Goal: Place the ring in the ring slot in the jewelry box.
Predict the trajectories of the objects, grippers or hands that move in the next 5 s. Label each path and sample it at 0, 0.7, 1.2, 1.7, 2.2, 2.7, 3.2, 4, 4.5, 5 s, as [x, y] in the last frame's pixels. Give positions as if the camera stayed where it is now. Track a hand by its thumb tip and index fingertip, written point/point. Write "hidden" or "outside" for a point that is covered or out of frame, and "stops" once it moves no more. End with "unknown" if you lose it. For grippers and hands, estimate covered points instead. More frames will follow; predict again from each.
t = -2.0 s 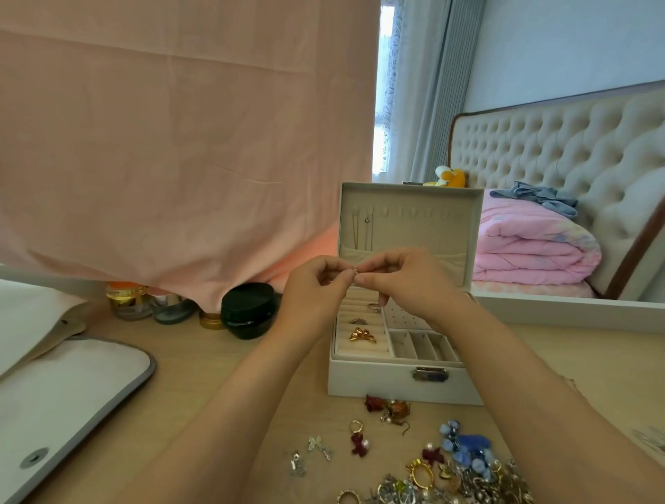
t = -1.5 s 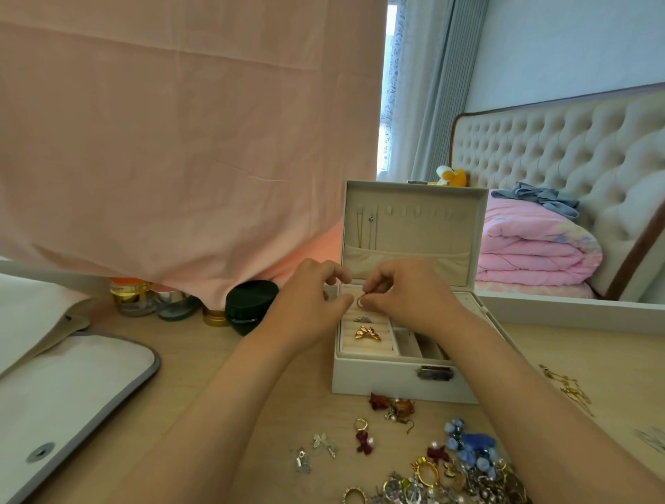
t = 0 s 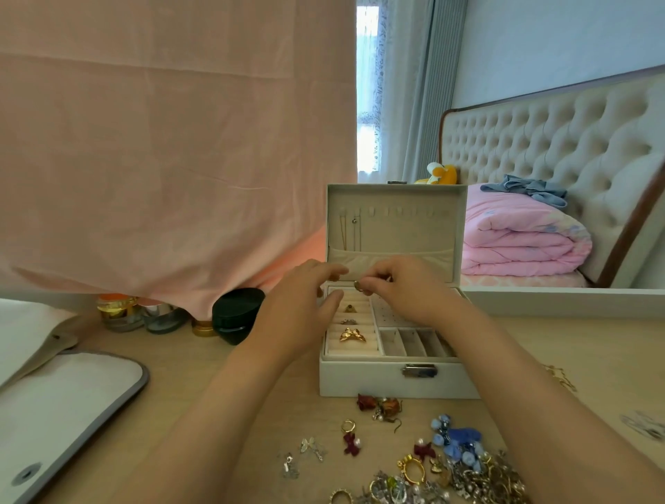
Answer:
small thin ring: [359, 285] [346, 261] [348, 298] stops
dark red flower earring: [367, 402] [367, 402] [367, 402] [367, 402] [367, 402] [367, 402] [372, 412] [370, 390] [386, 306] hidden
amber flower earring: [390, 408] [390, 408] [390, 408] [390, 408] [390, 408] [390, 408] [388, 410] [401, 329] [409, 306] [400, 301]
left hand: [345, 290]/[350, 260] [347, 273]/[346, 248] [348, 297]/[337, 278] [348, 309]/[347, 291] [331, 307]/[323, 283] [349, 397]/[367, 381] [372, 419]/[382, 391] [370, 385]/[387, 378] [389, 302]/[395, 299] [401, 345]/[403, 333]
right hand: [360, 279]/[358, 290] [349, 267]/[347, 260] [351, 288]/[348, 285] [361, 294]/[346, 296] [356, 294]/[342, 290] [377, 384]/[358, 381] [387, 413]/[369, 398] [406, 329]/[398, 318] [410, 304]/[404, 293] [405, 300]/[395, 288]

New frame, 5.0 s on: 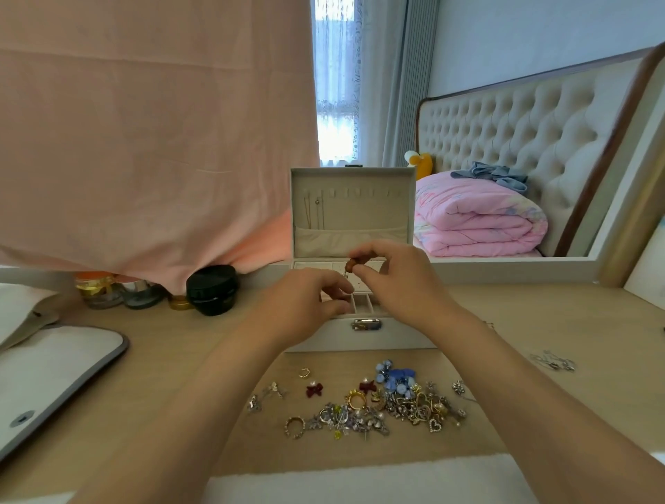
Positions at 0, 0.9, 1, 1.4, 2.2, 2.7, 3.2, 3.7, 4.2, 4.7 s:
amber flower earring: [351, 267] [353, 304] [353, 304] [344, 303] stops
beaded open ring: [295, 427] [295, 427] [295, 427] [295, 427] [295, 427] [288, 401] [299, 374] [300, 300] [308, 305] [294, 293]
thick gold ring: [356, 400] [356, 400] [356, 400] [356, 400] [356, 400] [356, 400] [347, 398] [321, 314] [323, 286] [300, 300]
left hand: [351, 304]/[354, 294] [347, 302]/[351, 301] [345, 301]/[350, 298] [345, 304]/[350, 288] [290, 390]/[299, 390] [291, 393]/[292, 391] [294, 372]/[312, 357] [295, 301]/[306, 291] [307, 297]/[311, 296] [291, 284]/[293, 285]
right hand: [353, 265]/[345, 255] [353, 288]/[340, 294] [355, 290]/[339, 298] [355, 286]/[339, 286] [306, 374]/[295, 377] [310, 355]/[301, 360] [343, 398]/[336, 394] [321, 318]/[318, 314] [319, 276]/[319, 275] [300, 301]/[304, 299]

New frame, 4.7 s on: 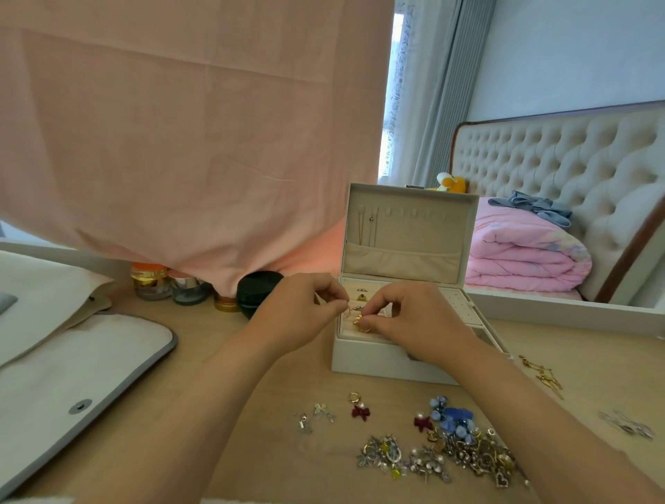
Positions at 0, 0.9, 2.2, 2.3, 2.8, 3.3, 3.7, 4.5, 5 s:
beaded open ring: [347, 311] [350, 327] [351, 329] [351, 329] [351, 329] [350, 324] [355, 300] [358, 301] [363, 301]
thick gold ring: [359, 320] [363, 307] [359, 282] stops
left hand: [348, 302]/[351, 304] [356, 308]/[361, 302] [359, 291]/[356, 271] [359, 291]/[358, 272] [350, 281]/[342, 259] [354, 312]/[356, 307] [357, 295]/[355, 296] [355, 299]/[365, 288] [362, 301]/[367, 285]
right hand: [356, 321]/[362, 320] [367, 310]/[364, 306] [368, 277]/[356, 277] [372, 278]/[357, 281] [376, 276]/[360, 267] [358, 311]/[352, 312] [356, 297]/[352, 292] [362, 294]/[356, 291] [372, 296]/[359, 293]

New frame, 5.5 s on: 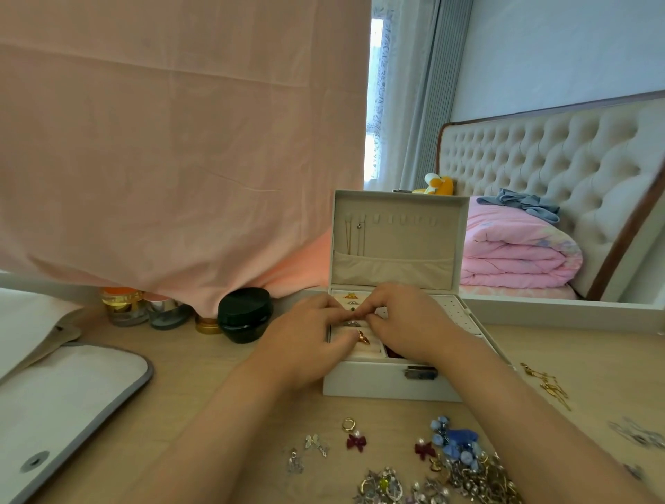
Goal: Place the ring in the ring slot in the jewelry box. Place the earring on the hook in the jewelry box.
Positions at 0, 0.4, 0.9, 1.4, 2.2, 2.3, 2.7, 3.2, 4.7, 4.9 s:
thin chain necklace with pale pendant: [313, 443] [313, 443] [313, 443] [312, 440] [310, 383] [308, 374] [293, 355] [305, 352] [274, 407] [292, 409]
left hand: [358, 325]/[362, 305] [352, 308]/[353, 296] [289, 404]/[309, 410] [296, 463]/[305, 454] [315, 397]/[318, 383] [310, 383]/[314, 378] [290, 357]/[295, 363] [300, 353]/[307, 358] [273, 398]/[275, 380] [295, 383]/[320, 343]
right hand: [366, 313]/[350, 315] [359, 301]/[348, 292] [318, 418]/[304, 413] [313, 438]/[308, 428] [314, 385]/[314, 372] [314, 371]/[312, 360] [308, 390]/[294, 395] [311, 364]/[301, 380] [312, 373]/[307, 405] [303, 377]/[305, 406]

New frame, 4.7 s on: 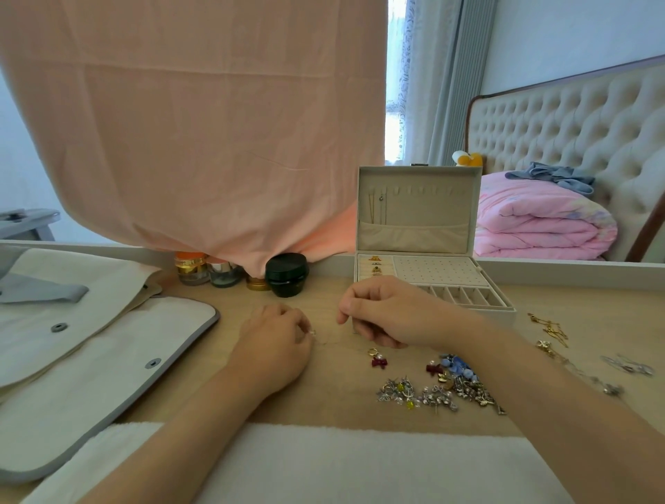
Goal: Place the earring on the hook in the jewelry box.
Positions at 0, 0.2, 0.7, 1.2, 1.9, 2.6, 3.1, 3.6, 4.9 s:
thin chain necklace with pale pendant: [315, 334] [329, 331] [337, 295] [341, 324] [376, 205] [395, 190] [396, 200] [399, 218] [404, 224]
left hand: [313, 330]/[314, 319] [331, 312]/[349, 283] [318, 280]/[329, 296] [342, 291]/[361, 281] [353, 172]/[356, 191] [378, 187]/[371, 198] [385, 198]/[382, 214] [410, 223]/[412, 233] [411, 226]/[418, 221]
right hand: [343, 302]/[340, 324] [337, 305]/[339, 326] [354, 304]/[368, 330] [348, 296]/[350, 319] [394, 196]/[395, 216] [406, 175]/[409, 179] [403, 202]/[408, 213] [395, 213]/[389, 213] [403, 236]/[401, 243]

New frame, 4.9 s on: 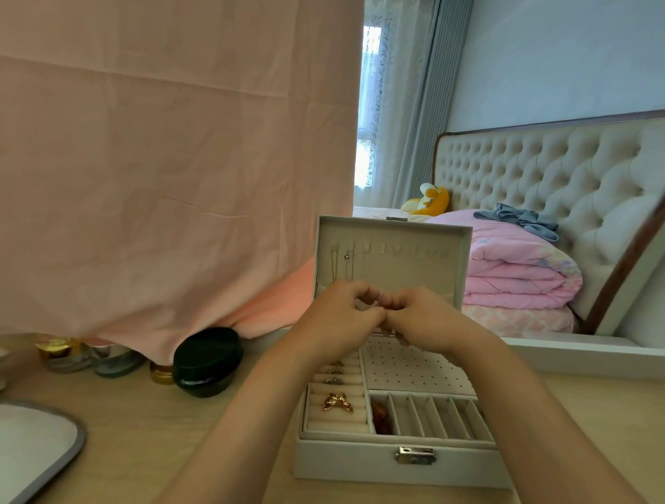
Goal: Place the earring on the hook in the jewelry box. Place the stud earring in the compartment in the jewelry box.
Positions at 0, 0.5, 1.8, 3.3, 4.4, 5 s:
thin chain necklace with pale pendant: [376, 304] [378, 275] [367, 272] stops
red bow pearl earring: outside outside outside [328, 500] outside [371, 345]
red bow pearl earring: outside outside outside outside outside [396, 379]
left hand: [385, 307]/[395, 301] [352, 323]/[367, 287] [371, 325]/[385, 310] outside outside [380, 355]/[382, 341]
right hand: [373, 315]/[371, 328] [387, 252]/[385, 260] [383, 322]/[372, 318] [336, 500]/outside outside [387, 358]/[398, 372]

